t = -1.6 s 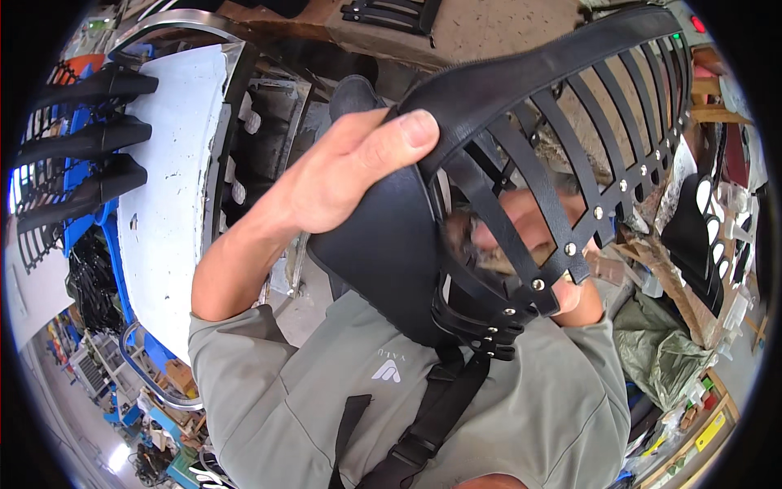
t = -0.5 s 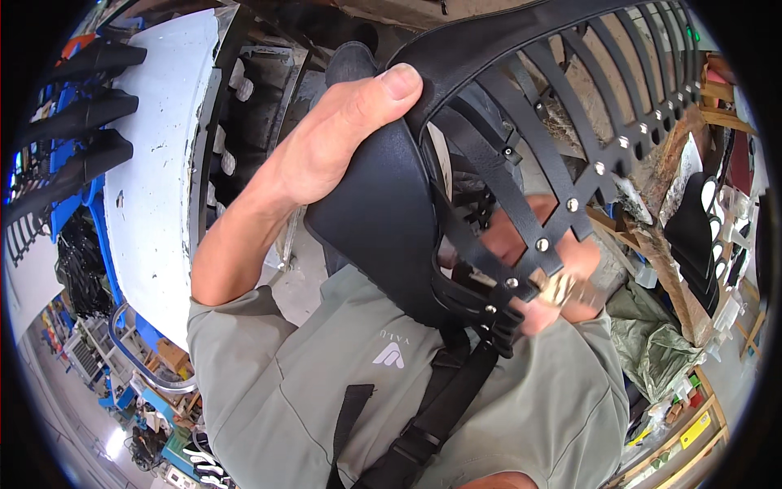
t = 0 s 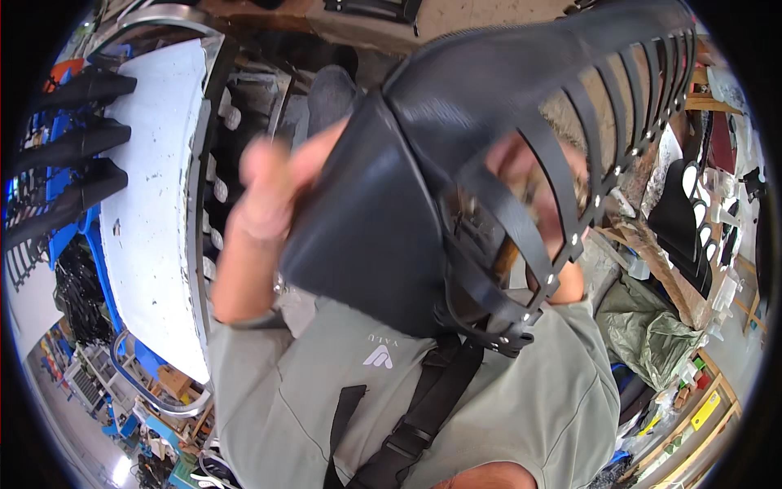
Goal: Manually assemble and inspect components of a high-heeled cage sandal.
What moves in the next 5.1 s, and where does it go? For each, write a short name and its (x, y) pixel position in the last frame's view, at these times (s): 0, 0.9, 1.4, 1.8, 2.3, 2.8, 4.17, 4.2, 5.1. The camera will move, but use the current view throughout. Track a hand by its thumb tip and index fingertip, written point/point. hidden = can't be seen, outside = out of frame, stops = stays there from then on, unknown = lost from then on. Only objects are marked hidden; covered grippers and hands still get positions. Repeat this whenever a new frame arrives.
black cage sandal with wedge heel: (470, 171) (459, 200) (406, 175) (435, 196) (435, 199) (423, 190) (292, 18) (296, 13) (260, 215)
wooden-handled hammer: (519, 220) (538, 278) (529, 296) (540, 282) (516, 336) (529, 249) (580, 76) stops
left hand: (334, 124)/(394, 116) (358, 200)/(409, 186) (332, 187)/(379, 179) (335, 190)/(391, 174) (348, 187)/(406, 186) (348, 188)/(396, 180) (249, 113)/(332, 55) (249, 108)/(332, 48) (320, 224)/(248, 165)
right hand: (558, 209)/(502, 175) (505, 313)/(474, 294) (498, 330)/(475, 318) (500, 324)/(475, 282) (470, 319)/(461, 292) (513, 296)/(476, 271) (466, 189)/(496, 109) (432, 210)/(459, 125) (390, 244)/(312, 213)

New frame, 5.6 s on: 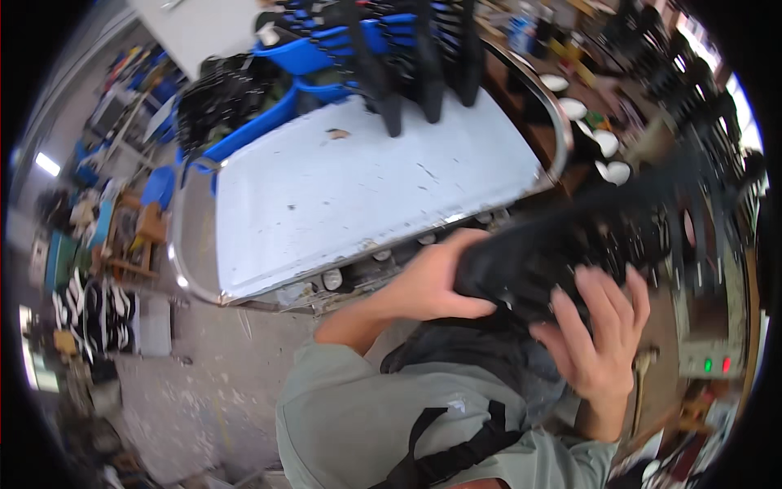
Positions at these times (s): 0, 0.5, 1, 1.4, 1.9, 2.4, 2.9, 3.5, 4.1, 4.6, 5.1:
black cage sandal with wedge heel: (568, 251) (305, 75) (346, 74) stops
wooden-handled hammer: (641, 379) (641, 379) (641, 379) (641, 379) (641, 379) (641, 379) (639, 367) (663, 355) stops
black wedge sole with white top: (615, 175) (615, 175) (615, 175) (617, 178) (683, 329) (665, 426) stops
black wedge sole with white top: (601, 144) (601, 144) (601, 144) (603, 143) (664, 195) (690, 383) (668, 401) stops
black studded cage sandal upper: (640, 239) (640, 239) (640, 239) (640, 239) (640, 239) (640, 239) (640, 239) (640, 239) (640, 239) (640, 239) (625, 261)
black studded cage sandal upper: hidden hidden (742, 196) (742, 196) (742, 196) (742, 196) (742, 196) (742, 196) (738, 203) hidden (718, 335)
left hand: (485, 304)/(484, 235) (351, 116)/(319, 113) (376, 123)/(340, 111) (574, 144)/(576, 122) (641, 163)/(641, 137) (672, 427)/(677, 399) (650, 452)/(657, 431) (670, 221)/(657, 205) (712, 173)/(711, 144) (667, 170)/(654, 153) (636, 160)/(629, 166)
right hand: (550, 331)/(570, 298) (544, 298)/(553, 279) (546, 302)/(551, 291) (574, 173)/(598, 164) (656, 351)/(680, 338) (653, 448)/(659, 449) (621, 379)/(631, 372) (736, 297)/(743, 293) unknown

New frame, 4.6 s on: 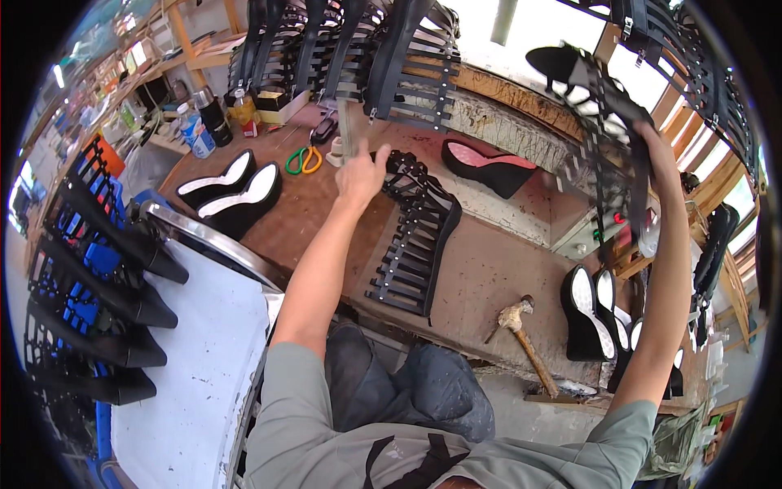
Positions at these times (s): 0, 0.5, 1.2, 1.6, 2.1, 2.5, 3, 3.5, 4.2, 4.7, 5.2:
black wedge sole with white top: (489, 167) (489, 167) (489, 167) (485, 168) (498, 219) (477, 336) (463, 295) (481, 308) (483, 297) (475, 303) (475, 306)
black studded cage sandal upper: (415, 232) (411, 286) (418, 409) (406, 386) (414, 400) (426, 412) (564, 362) (551, 414) (518, 406) (522, 397) (521, 398)
black studded cage sandal upper: (611, 141) (581, 260) (404, 228) stops
left hand: (387, 143)/(364, 139) (335, 189)/(338, 195) (418, 422)/(427, 377) (408, 394)/(401, 355) (413, 403)/(399, 359) (417, 416)/(376, 362) (416, 290)/(388, 279) (480, 303)/(469, 269) (512, 327)/(507, 275) (512, 332)/(508, 282) (512, 333)/(511, 286)
right hand: (637, 122)/(633, 130) (607, 241)/(603, 214) (428, 214)/(448, 210) (515, 168)/(538, 169) (535, 220)/(546, 214) (490, 395)/(525, 350) (583, 286)/(582, 279) (541, 372)/(543, 366) (524, 367)/(521, 360) (524, 367)/(523, 360) (521, 368)/(518, 355)

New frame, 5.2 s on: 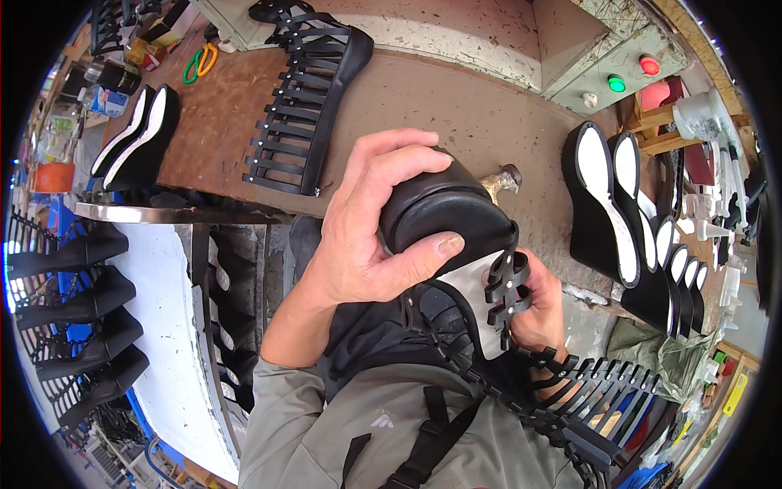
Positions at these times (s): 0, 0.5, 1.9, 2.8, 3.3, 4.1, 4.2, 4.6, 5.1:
black wedge sole with white top: (422, 181) (422, 196) (432, 178) (422, 180) (426, 253) (400, 352) (384, 368) (375, 368) (389, 387)
black studded cage sandal upper: (501, 318) (498, 334) (517, 344) (519, 347) (596, 263) (471, 476) outside (453, 481) (483, 479)
left hand: (455, 246)/(441, 158) (445, 243)/(443, 168) (459, 242)/(454, 156) (448, 228)/(445, 164) (384, 276)/(329, 231) (390, 406)/(396, 325) (382, 433)/(385, 361) (366, 445)/(372, 350) (396, 460)/(405, 386)
right hand: (495, 282)/(489, 264) (482, 282)/(481, 253) (484, 263)/(483, 248) (506, 286)/(490, 262) (570, 293)/(562, 251) (444, 421)/(430, 391) (437, 455)/(416, 426) (426, 433)/(452, 399) (428, 428)/(437, 401)

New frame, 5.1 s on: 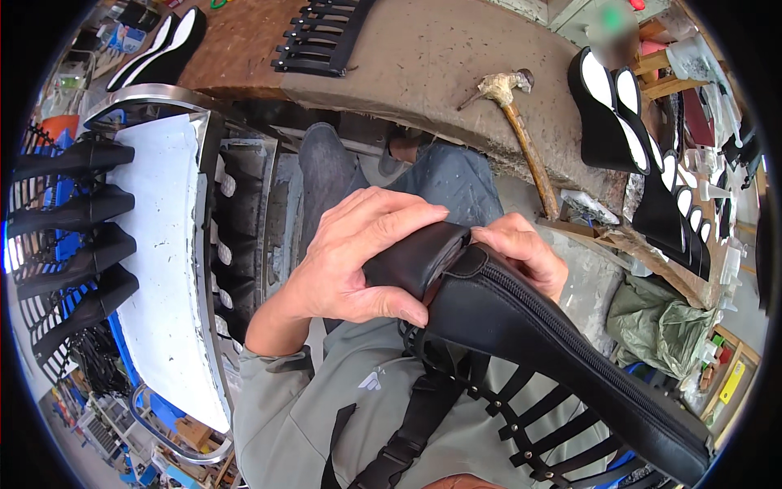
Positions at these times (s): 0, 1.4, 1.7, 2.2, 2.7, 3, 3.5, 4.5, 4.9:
black wedge sole with white top: (409, 259) (450, 269) (410, 266) (401, 257) (398, 286) (399, 285) (396, 272) (391, 278) (409, 270)
black studded cage sandal upper: (538, 348) (555, 343) (581, 213) (552, 204) (542, 202) (541, 197) (543, 170) (230, 353) (240, 347)
left hand: (423, 331)/(439, 210) (478, 316)/(463, 225) (494, 160)/(443, 159) (449, 223)/(426, 143) (461, 216)/(419, 157) (445, 198)/(414, 161) (442, 187)/(417, 151) (286, 351)/(307, 265) (299, 301)/(324, 254)
right hand: (463, 284)/(476, 231) (490, 276)/(490, 237) (501, 209)/(490, 189) (456, 223)/(463, 204) (458, 214)/(471, 223) (466, 217)/(458, 212) (454, 209)/(449, 198) (405, 313)/(406, 220) (412, 305)/(427, 219)

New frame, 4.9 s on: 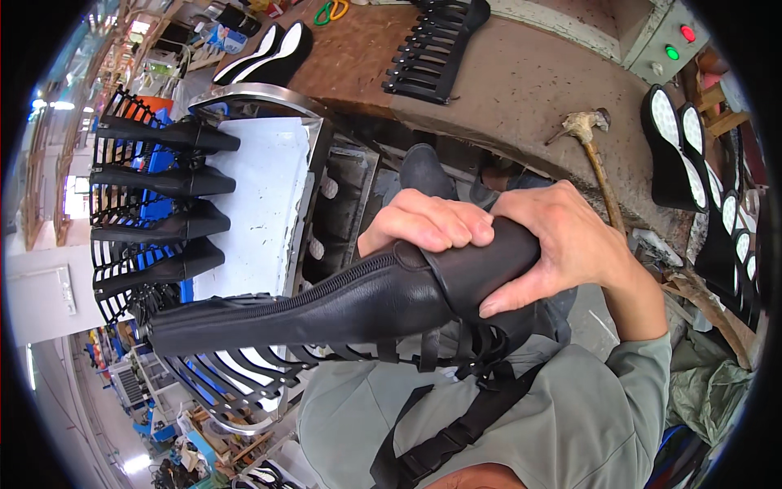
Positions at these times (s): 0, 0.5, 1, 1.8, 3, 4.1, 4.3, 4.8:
black wedge sole with white top: (671, 150) (671, 150) (671, 150) (671, 150) (671, 150) (671, 150) (679, 152) (637, 85)
black wedge sole with white top: (495, 269) (536, 243) (513, 202) (506, 204) (526, 195) (426, 249) (432, 236) (409, 257)
black studded cage sandal upper: (342, 312) (416, 298) (436, 333) (435, 333) (514, 384) (518, 322) (522, 310) (510, 266)
left hand: (410, 275)/(435, 242) (471, 167)/(486, 120) (487, 241)/(499, 124) (471, 219)/(494, 139) (463, 269)/(509, 203) (434, 222)/(471, 187) (432, 202)/(467, 189) (399, 189)/(427, 179)
right hand: (491, 305)/(511, 235) (539, 308)/(567, 211) (512, 316)/(540, 194) (505, 285)/(538, 200) (517, 249)/(533, 170) (573, 163)/(607, 130) (670, 182)/(704, 184) (656, 134)/(670, 123)

